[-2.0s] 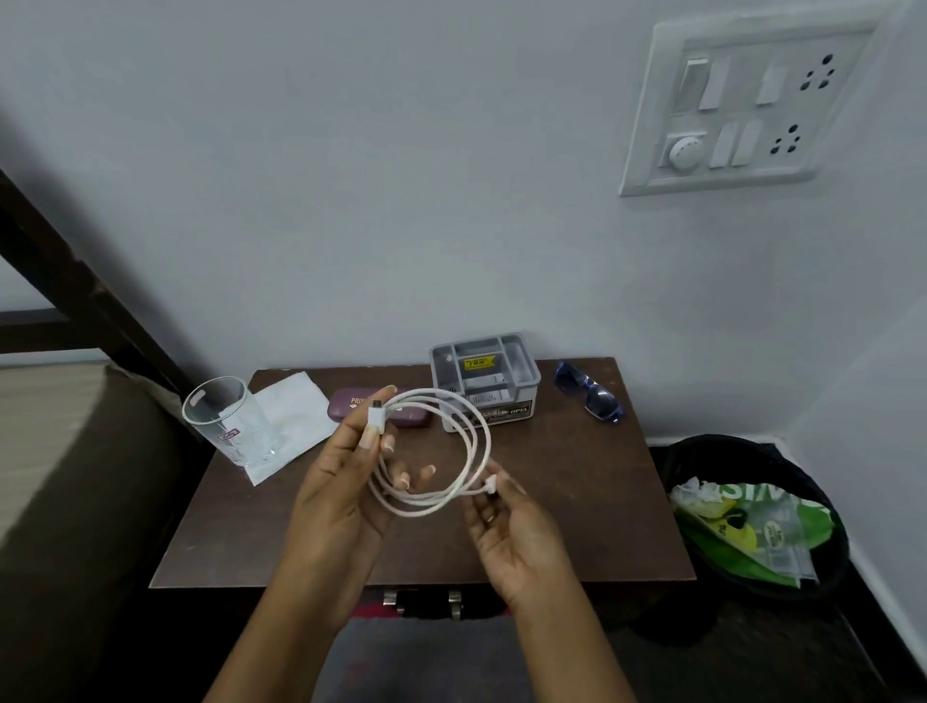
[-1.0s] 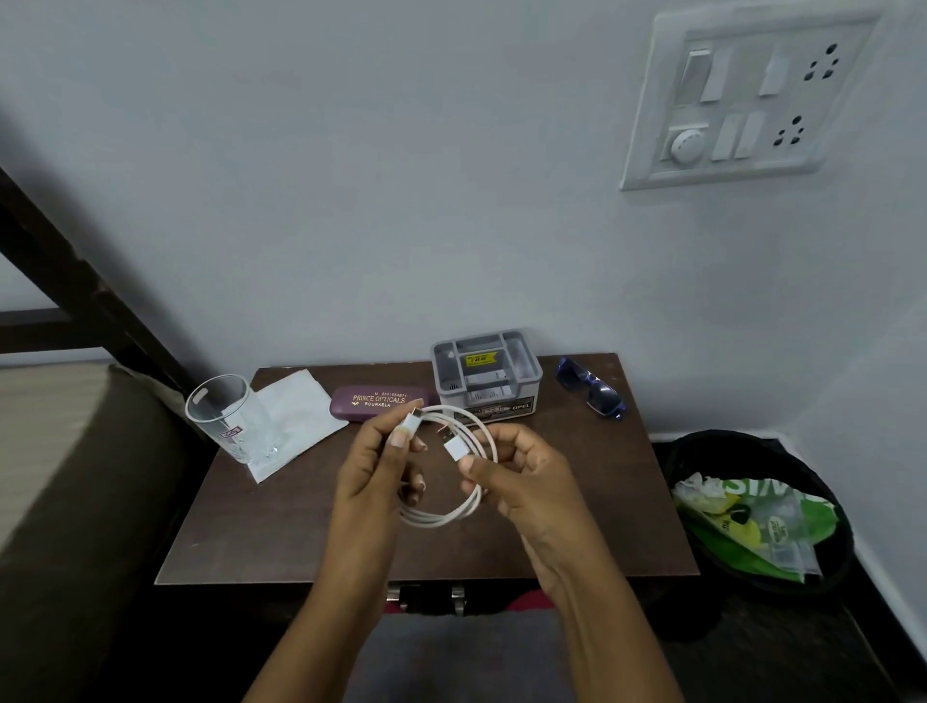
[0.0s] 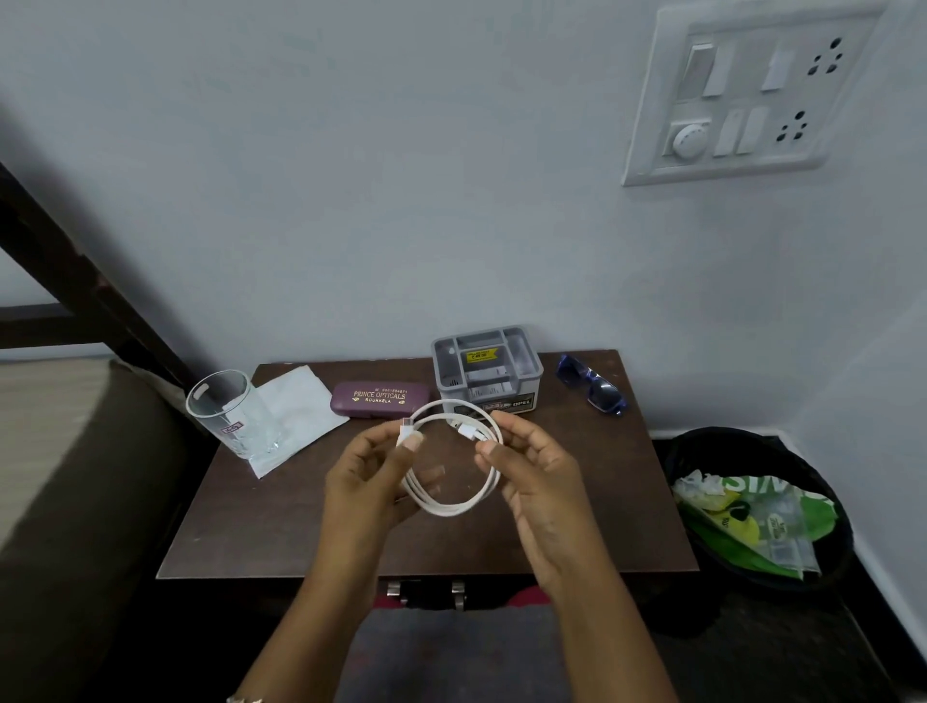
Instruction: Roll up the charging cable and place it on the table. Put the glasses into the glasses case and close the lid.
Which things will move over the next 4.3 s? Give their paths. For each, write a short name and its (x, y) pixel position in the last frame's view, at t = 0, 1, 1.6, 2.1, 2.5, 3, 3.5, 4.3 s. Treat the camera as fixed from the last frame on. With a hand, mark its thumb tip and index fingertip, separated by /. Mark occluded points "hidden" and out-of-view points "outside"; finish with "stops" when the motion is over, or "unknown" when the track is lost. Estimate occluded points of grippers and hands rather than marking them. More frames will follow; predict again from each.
white charging cable: (450, 458) (447, 471) (472, 472) (483, 475) (487, 475) (492, 482) (481, 481) (481, 481)
left hand: (415, 437)/(417, 421) (411, 466)/(415, 442) (439, 472)/(441, 459) (456, 473)/(457, 457) (461, 476)/(466, 449) (468, 478)/(473, 447) (431, 446)/(422, 411) (443, 424)/(428, 372)
right hand: (477, 447)/(485, 414) (478, 469)/(484, 441) (505, 484)/(504, 457) (510, 488)/(512, 468) (504, 494)/(510, 471) (507, 499)/(511, 471) (541, 446)/(565, 415) (532, 438)/(540, 393)

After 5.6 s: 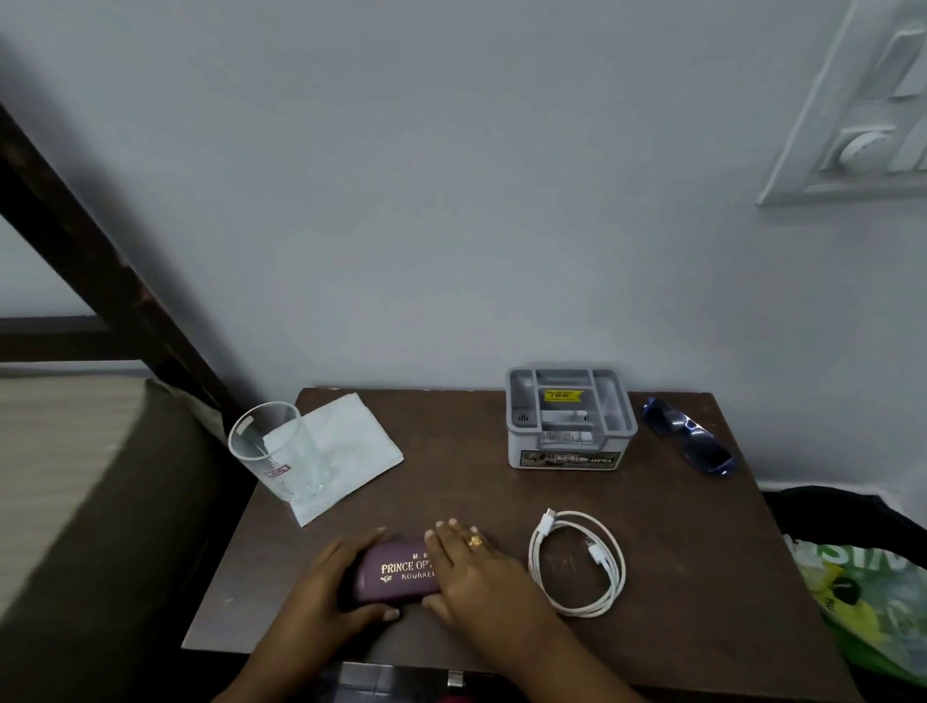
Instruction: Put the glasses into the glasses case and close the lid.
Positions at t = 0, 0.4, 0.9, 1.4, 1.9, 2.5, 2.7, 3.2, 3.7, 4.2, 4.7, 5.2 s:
purple glasses case: (411, 570) (412, 583) (414, 580) (426, 560) (427, 565) (426, 555) stops
blue sunglasses: (688, 436) (688, 436) (688, 436) (688, 436) (688, 436) (688, 436) (688, 436) (703, 444) (760, 443) (597, 463) (411, 573) (424, 593)
left hand: (407, 628)/(395, 525) (404, 642)/(390, 549) (401, 647)/(394, 541) (411, 636)/(368, 514) (407, 623)/(351, 508) (688, 494)/(686, 448) (710, 449)/(685, 418) (683, 385)/(656, 396) (747, 407)/(697, 391) (518, 437)/(514, 410) (351, 564)/(360, 553) (374, 581)/(375, 572)
right hand: (425, 661)/(429, 573) (453, 609)/(460, 594) (443, 632)/(461, 584) (467, 568)/(487, 508) (467, 592)/(499, 543) (752, 502)/(755, 486) (754, 495)/(769, 484) (720, 471)/(737, 450) (805, 477)/(811, 458) (667, 480)/(665, 454) (474, 562)/(468, 546) (487, 581)/(478, 563)

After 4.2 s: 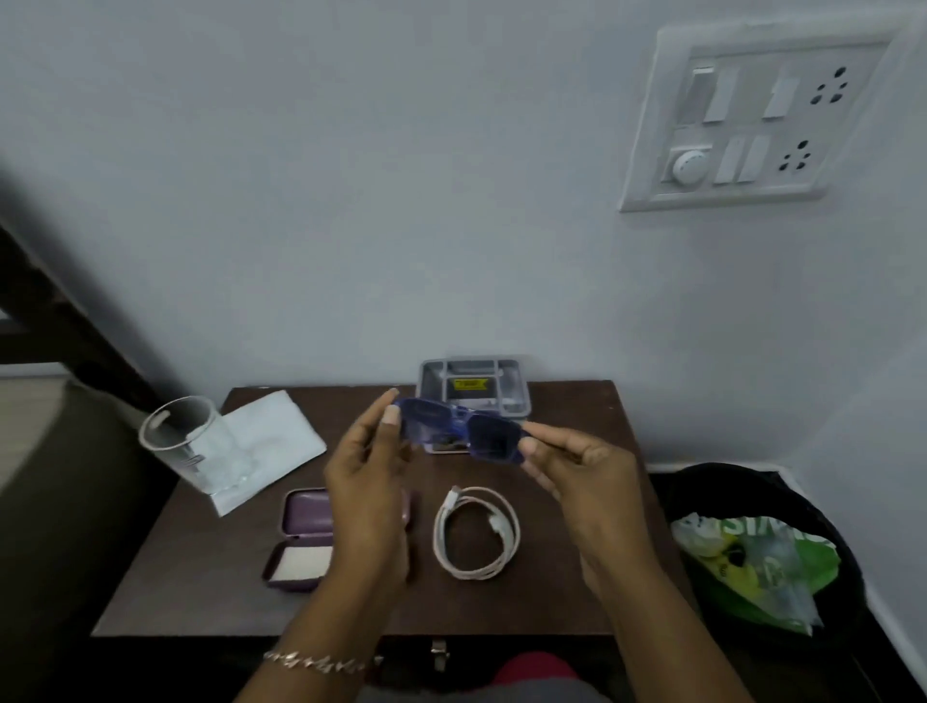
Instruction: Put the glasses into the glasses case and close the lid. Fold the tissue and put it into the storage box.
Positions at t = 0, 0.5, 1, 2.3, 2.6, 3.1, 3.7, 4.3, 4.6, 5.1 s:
purple glasses case: (307, 538) (307, 538) (307, 538) (313, 552) (303, 555) (301, 563) (277, 537) stops
blue sunglasses: (461, 431) (313, 546) (327, 565) (331, 567) hidden hidden hidden hidden hidden hidden
grey storage box: (474, 394) (474, 394) (474, 394) (474, 394) (474, 394) (474, 394) (474, 394) (464, 404) (382, 404) (353, 409)
left hand: (395, 412)/(397, 390) (259, 543)/(268, 532) (285, 559)/(284, 550) (261, 550)/(277, 529) (242, 529)/(273, 525) (285, 553)/(285, 526) (323, 496)/(308, 472) (417, 399)/(426, 388) (334, 399)/(350, 388) (289, 398)/(294, 382)
right hand: (524, 444)/(523, 422) (373, 533)/(369, 520) (389, 553)/(383, 537) (392, 511)/(389, 517) (388, 544)/(384, 525) (388, 570)/(395, 524) (475, 464)/(493, 444) (514, 400)/(504, 406) (435, 398)/(423, 417) (400, 408)/(407, 410)

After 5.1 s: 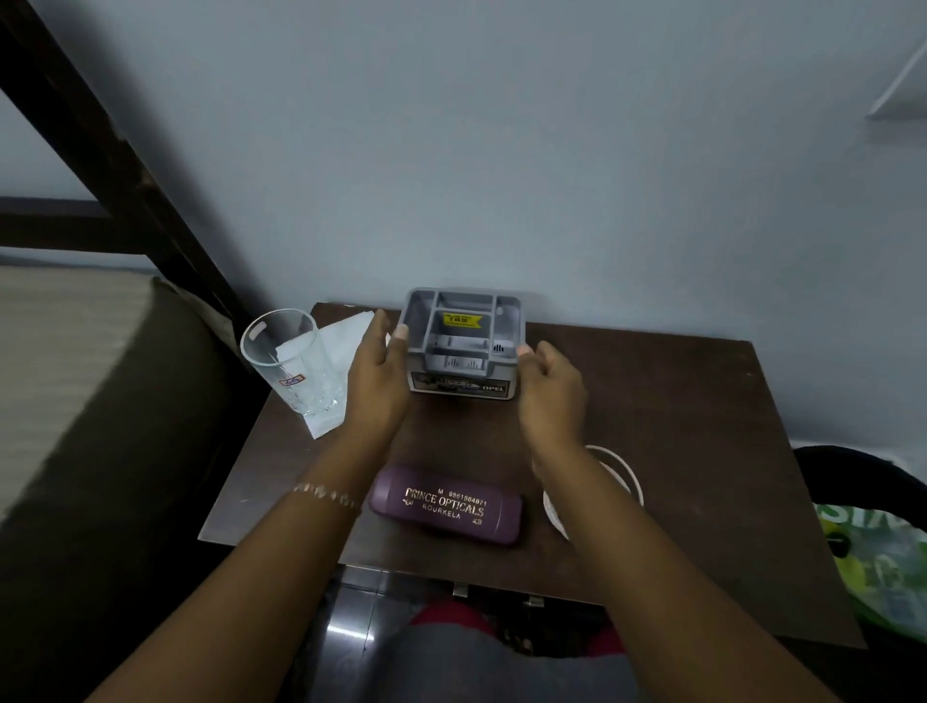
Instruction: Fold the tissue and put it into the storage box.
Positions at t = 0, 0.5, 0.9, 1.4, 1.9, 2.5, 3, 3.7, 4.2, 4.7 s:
white charging cable: (611, 475) (611, 475) (611, 475) (611, 475) (611, 475) (624, 500) (663, 483) stops
purple glasses case: (446, 506) (450, 512) (569, 438) (649, 363) (636, 373) stops
left hand: (403, 324)/(403, 305) (415, 539)/(412, 454) (522, 469)/(509, 394) (601, 386)/(590, 334) (600, 392)/(591, 329) (576, 487)/(574, 469) (621, 480)/(621, 450) (349, 424)/(312, 414) (338, 379)/(279, 341) (331, 393)/(279, 354)
right hand: (520, 349)/(522, 351) (488, 553)/(490, 480) (606, 482)/(600, 416) (684, 394)/(677, 342) (685, 407)/(693, 344) (644, 516)/(654, 476) (691, 493)/(697, 457) (484, 456)/(486, 418) (322, 404)/(339, 347) (334, 425)/(353, 377)

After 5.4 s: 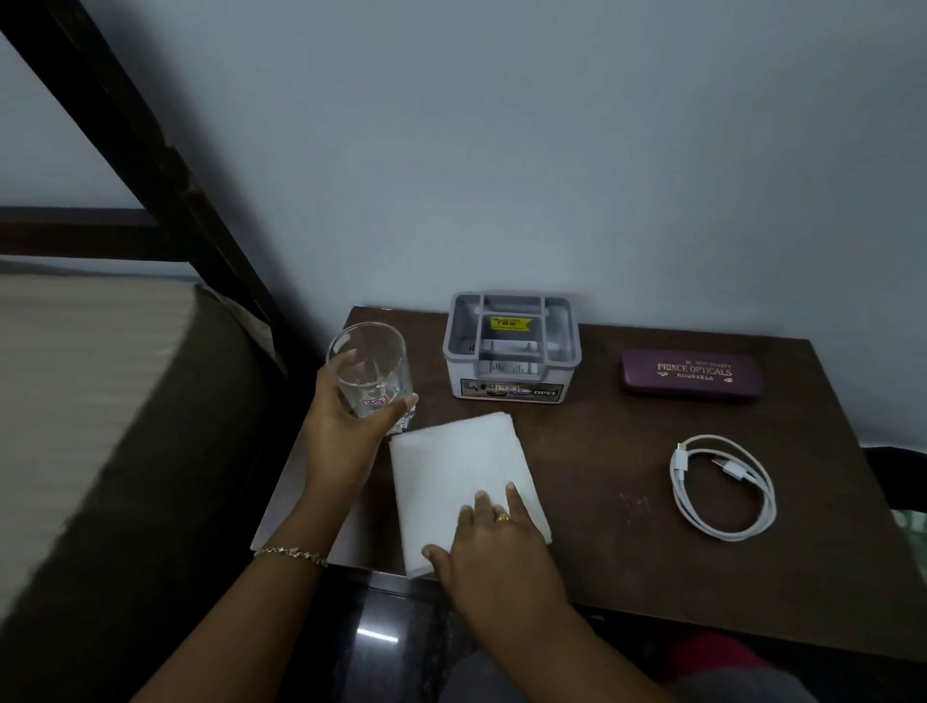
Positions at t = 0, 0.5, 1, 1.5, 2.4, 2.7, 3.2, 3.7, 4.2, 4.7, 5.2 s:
clear drinking glass: (372, 375) (390, 338) (400, 339) (426, 341) stops
stack of white tissues: (463, 486) (523, 479) (520, 476) (519, 484) stops
single white tissue: hidden hidden hidden hidden (530, 468) (525, 468) (532, 487) (536, 485) (565, 527) (601, 568) (611, 494)
left hand: (414, 401)/(361, 353) (424, 362)/(376, 318) (434, 367)/(385, 316) (566, 497)/(568, 485) (556, 509)/(550, 495) (555, 507)/(549, 493) (506, 442)/(503, 436) (504, 473)/(504, 458) (488, 489)/(519, 478) (492, 304)/(576, 408) (645, 461)/(629, 463)
right hand: (436, 590)/(486, 567) (495, 535)/(512, 491) (515, 587)/(526, 523) (585, 436)/(584, 431) (599, 451)/(592, 449) (587, 457)/(579, 462) (595, 445)/(584, 450) (587, 479)/(572, 470) (615, 487)/(620, 494) (673, 456)/(696, 497) (682, 377)/(650, 354)

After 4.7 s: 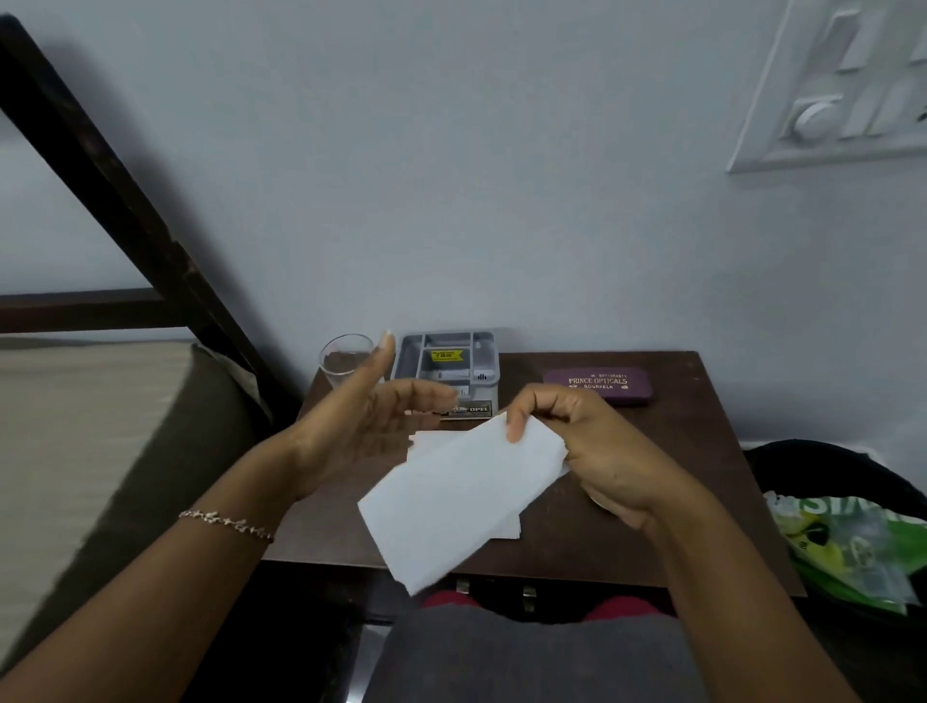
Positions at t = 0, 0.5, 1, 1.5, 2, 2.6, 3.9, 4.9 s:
single white tissue: (461, 500) (482, 459) (453, 364) (437, 300) (441, 312) (446, 327) stops
left hand: (387, 334)/(462, 404) (495, 431)/(502, 440) (434, 325)/(444, 326) (420, 273)/(424, 269) (430, 287)/(431, 280) (441, 308)/(444, 302) (497, 500)/(461, 452) (499, 499)/(456, 443)
right hand: (518, 427)/(511, 443) (527, 375)/(507, 362) (460, 403)/(464, 406) (446, 324)/(453, 318) (439, 326)/(450, 324) (451, 331)/(458, 330) (510, 445)/(508, 448) (502, 444)/(499, 446)

